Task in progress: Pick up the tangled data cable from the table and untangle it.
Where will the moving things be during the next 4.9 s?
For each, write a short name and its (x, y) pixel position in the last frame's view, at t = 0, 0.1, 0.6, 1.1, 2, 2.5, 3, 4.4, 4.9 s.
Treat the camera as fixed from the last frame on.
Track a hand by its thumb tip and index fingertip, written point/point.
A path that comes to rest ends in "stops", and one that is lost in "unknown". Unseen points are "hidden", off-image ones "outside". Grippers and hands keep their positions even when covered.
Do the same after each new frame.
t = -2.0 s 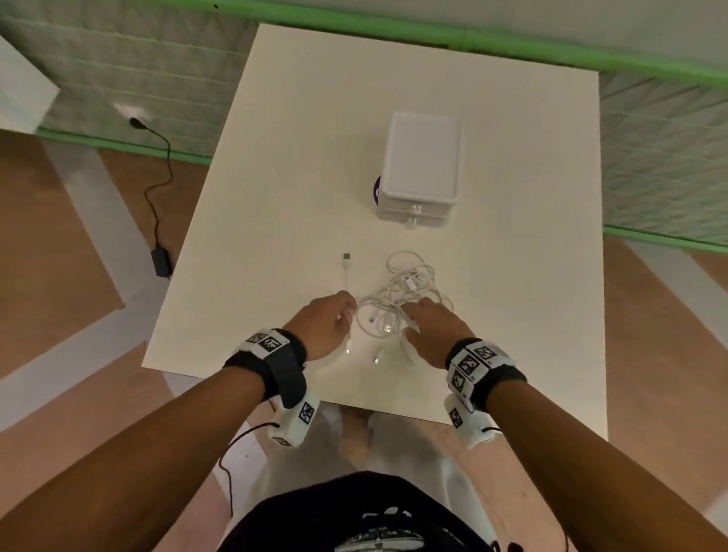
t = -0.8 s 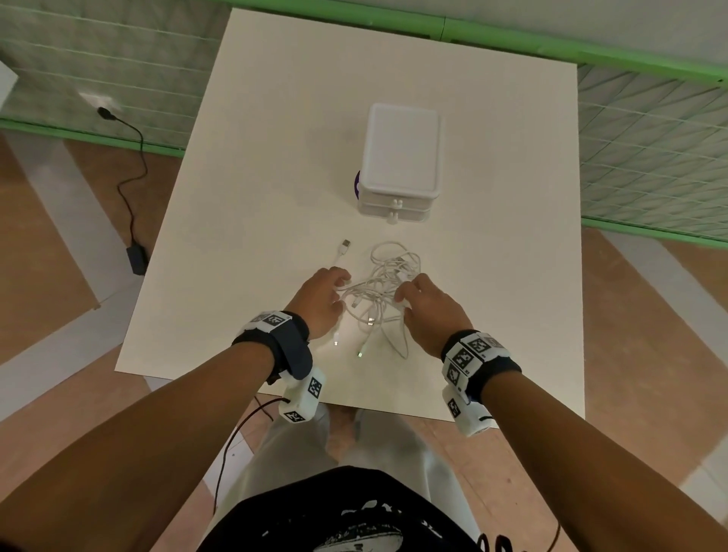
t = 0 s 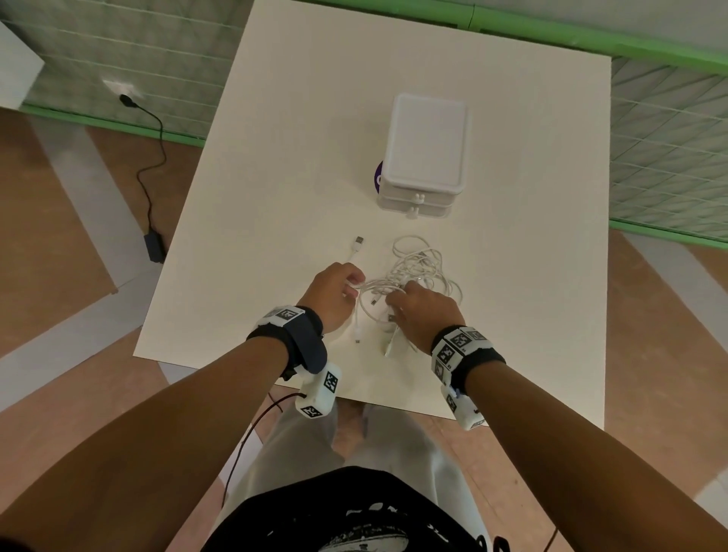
white data cables: (404, 277) (404, 275) (405, 278) (405, 283) (413, 290) (411, 269) hidden hidden (393, 276)
left hand: (344, 296)/(361, 283) (351, 298)/(361, 280) (346, 282)/(351, 286) (388, 270)/(403, 268) (407, 255)/(404, 267) (385, 282)/(386, 284) unknown
right hand: (395, 313)/(393, 303) (397, 312)/(392, 302) (413, 315)/(401, 309) (416, 239)/(398, 257) (453, 210)/(434, 213) (579, 125)/(541, 154) unknown

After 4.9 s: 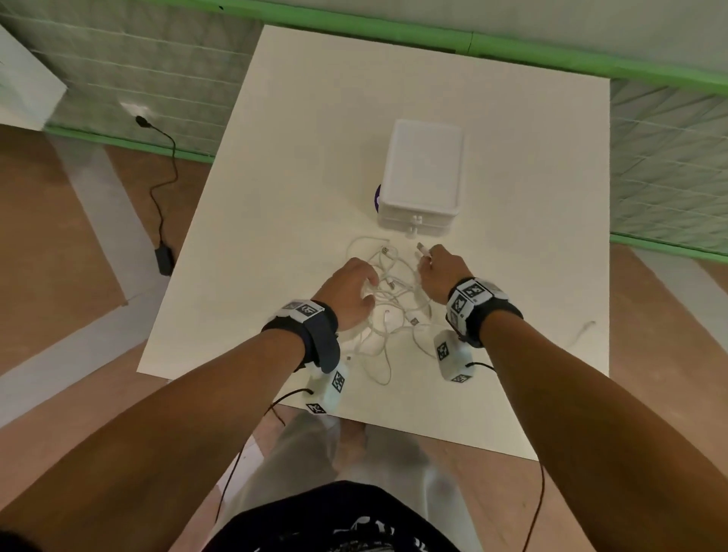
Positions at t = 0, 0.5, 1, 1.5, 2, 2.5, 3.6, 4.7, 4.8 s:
white data cables: (390, 296) (387, 290) (413, 302) (410, 299) (405, 276) hidden hidden (391, 289) (396, 289)
left hand: (368, 298)/(375, 289) (370, 289)/(375, 283) (413, 291)/(420, 276) (402, 285)/(408, 284) (397, 296)/(395, 298) unknown
right hand: (427, 262)/(431, 264) (419, 267)/(422, 275) (422, 265)/(424, 280) (441, 245)/(428, 259) (569, 143)/(560, 150) unknown

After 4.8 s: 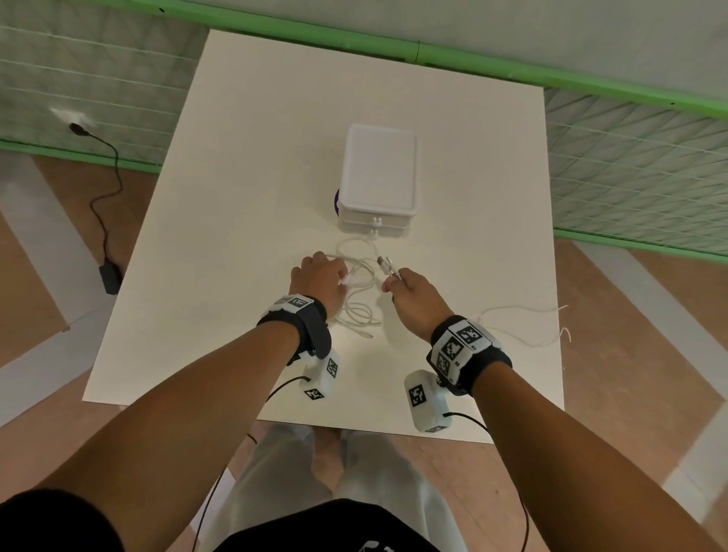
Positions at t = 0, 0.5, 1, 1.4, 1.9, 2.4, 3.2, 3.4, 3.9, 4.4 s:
white data cables: (362, 290) (359, 300) (361, 303) (369, 290) (364, 254) (353, 271) hidden hidden hidden (368, 286)
left hand: (342, 282)/(342, 277) (350, 284)/(348, 280) (359, 280)/(362, 274) (377, 282)/(362, 251) (384, 272)/(360, 270) (347, 260)/(318, 293) unknown
right hand: (392, 280)/(383, 291) (385, 274)/(387, 283) (378, 279)/(379, 268) (392, 243)/(388, 260) (463, 166)/(444, 189) (470, 166)/(452, 188) unknown

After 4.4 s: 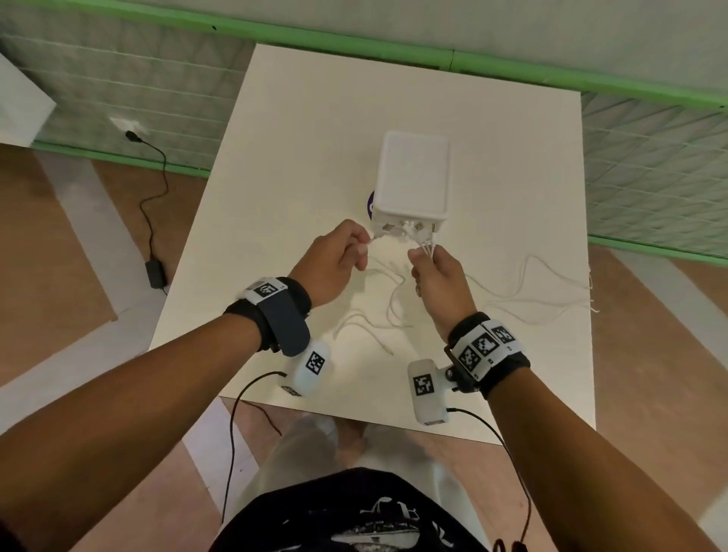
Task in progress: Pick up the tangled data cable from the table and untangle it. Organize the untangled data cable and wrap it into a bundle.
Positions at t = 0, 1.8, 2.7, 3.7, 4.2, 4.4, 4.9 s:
white data cables: (400, 285) (483, 226) (385, 256) (371, 207) (369, 230) (375, 232) (392, 257)
left hand: (357, 244)/(364, 245) (348, 227)/(359, 224) (398, 202)/(381, 225) (365, 179)/(384, 203) (248, 128)/(251, 132) (232, 118)/(235, 120) (192, 106)/(186, 102)
right hand: (412, 250)/(415, 265) (498, 191)/(489, 219) (377, 247)/(375, 269) (376, 217)/(376, 241) (448, 287)/(474, 312) (475, 304)/(503, 330) (552, 361)/(579, 388)

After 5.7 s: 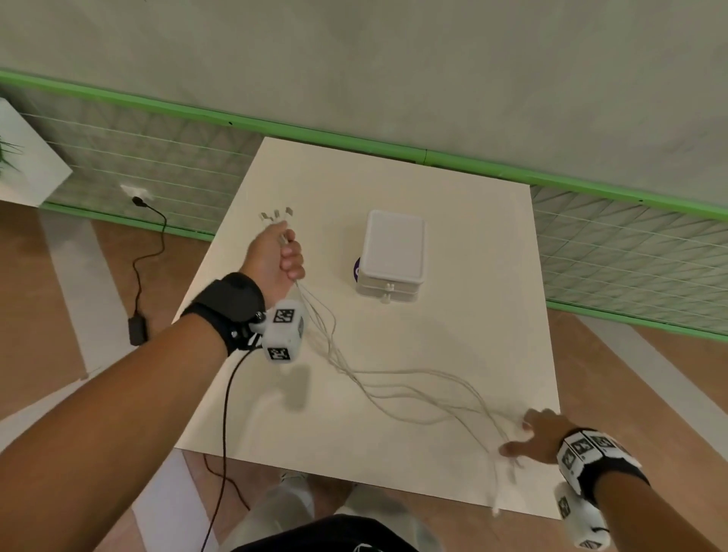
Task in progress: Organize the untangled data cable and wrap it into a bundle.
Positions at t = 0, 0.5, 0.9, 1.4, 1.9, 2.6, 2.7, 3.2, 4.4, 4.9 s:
white data cables: (362, 376) (359, 325) (358, 308) (350, 329) (356, 319) (371, 294) (370, 293) (372, 290) (361, 301) (352, 305)
left hand: (290, 230)/(293, 241) (358, 251)/(354, 271) (347, 263)/(357, 270) (353, 258)/(344, 281) (360, 275)/(354, 296) (384, 283)/(378, 311) (384, 282)/(385, 311) (388, 295)/(357, 308) (386, 272)/(376, 293) (353, 247)/(347, 272)
right hand: (492, 441)/(522, 415) (345, 315)/(348, 305) (367, 322)/(361, 337) (361, 335)/(360, 350) (379, 310)/(384, 326) (382, 295)/(393, 311) (380, 293)/(398, 310) (390, 291)/(395, 310) (370, 313)/(367, 332) (362, 322)/(367, 338)

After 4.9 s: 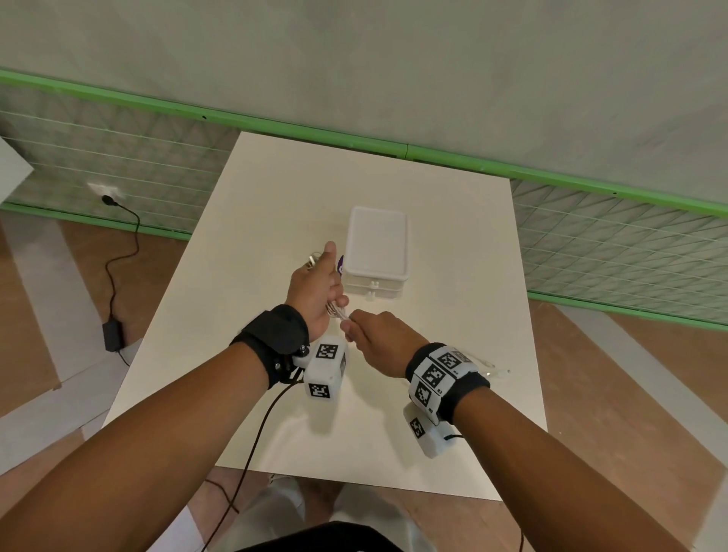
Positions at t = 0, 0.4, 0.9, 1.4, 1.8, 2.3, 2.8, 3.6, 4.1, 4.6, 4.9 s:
white data cables: (336, 305) (326, 316) (333, 314) (359, 301) (360, 289) (356, 285) (347, 289) (346, 292) (335, 290) (336, 316) (346, 322)
left hand: (336, 246)/(330, 272) (334, 257)/(321, 278) (350, 270)/(325, 290) (378, 291)/(367, 318) (380, 287)/(368, 307) (367, 279)/(344, 298) (373, 274)/(357, 294) (357, 252)/(357, 277) (355, 244)/(343, 270) (370, 296)/(344, 310) (376, 339)/(354, 336)
right hand: (347, 322)/(352, 337) (346, 331)/(353, 343) (359, 318)/(366, 325) (366, 305)/(385, 312) (370, 296)/(379, 308) (377, 291)/(378, 304) (374, 294)/(372, 316) (356, 310)/(363, 337) (345, 323)/(355, 345) (362, 330)/(369, 342) (366, 324)/(390, 332)

